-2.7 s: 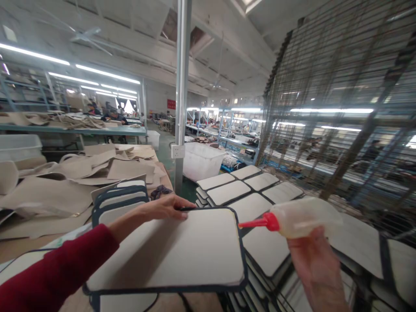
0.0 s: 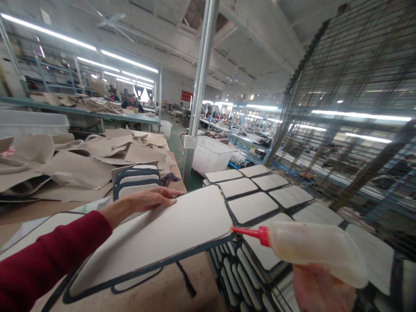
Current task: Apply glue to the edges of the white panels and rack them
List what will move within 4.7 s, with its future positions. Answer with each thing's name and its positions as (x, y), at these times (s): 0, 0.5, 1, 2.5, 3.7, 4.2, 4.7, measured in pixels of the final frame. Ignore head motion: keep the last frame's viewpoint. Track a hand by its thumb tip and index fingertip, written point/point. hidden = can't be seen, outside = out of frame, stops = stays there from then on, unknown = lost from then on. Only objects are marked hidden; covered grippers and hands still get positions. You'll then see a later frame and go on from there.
white panel with dark border: (162, 236) (175, 240) (182, 240) (184, 237) (188, 234) (191, 233) (191, 235)
glue bottle with red nozzle: (303, 240) (305, 242) (295, 235) (279, 240) (271, 238) (285, 221) hidden
left hand: (178, 204)/(189, 199) (183, 208)/(191, 201) (184, 211)/(191, 202) (192, 204)/(194, 196) (192, 198)/(192, 192) (194, 196)/(192, 190) (196, 198)/(194, 192)

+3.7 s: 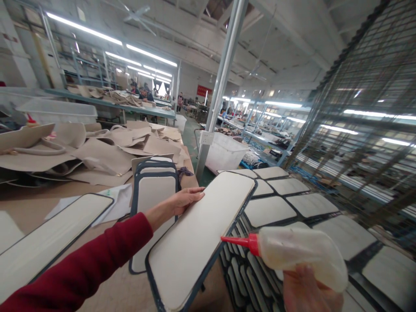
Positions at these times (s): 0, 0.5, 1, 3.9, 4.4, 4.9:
white panel with dark border: (202, 231) (204, 230) (205, 232) (207, 217) (209, 209) (217, 203)
glue bottle with red nozzle: (298, 252) (318, 236) hidden hidden hidden (320, 261)
left hand: (208, 195)/(207, 189) (210, 194)/(207, 187) (213, 196)/(209, 189) (206, 187)/(204, 182) (207, 183)/(204, 178) (210, 177)/(203, 174)
right hand: (296, 255)/(306, 257) (319, 241)/(331, 225) unknown

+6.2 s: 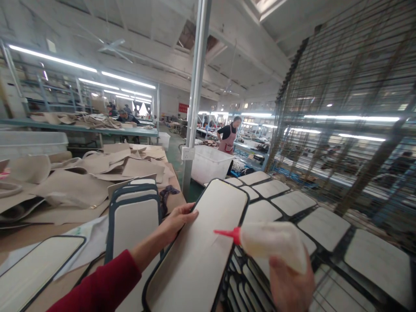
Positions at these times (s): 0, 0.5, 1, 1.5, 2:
white panel with dark border: (200, 247) (196, 251) (191, 253) (191, 246) (194, 239)
glue bottle with red nozzle: (269, 242) (268, 221) (265, 223) (237, 266) (224, 277)
left hand: (203, 213)/(205, 207) (204, 216)/(207, 210) (199, 214)/(202, 207) (195, 212)/(196, 206) (193, 206)/(194, 202)
right hand: (268, 247)/(283, 231) (263, 233)/(281, 219) (265, 237)/(280, 223) (247, 271)/(257, 247) (238, 275)/(249, 252)

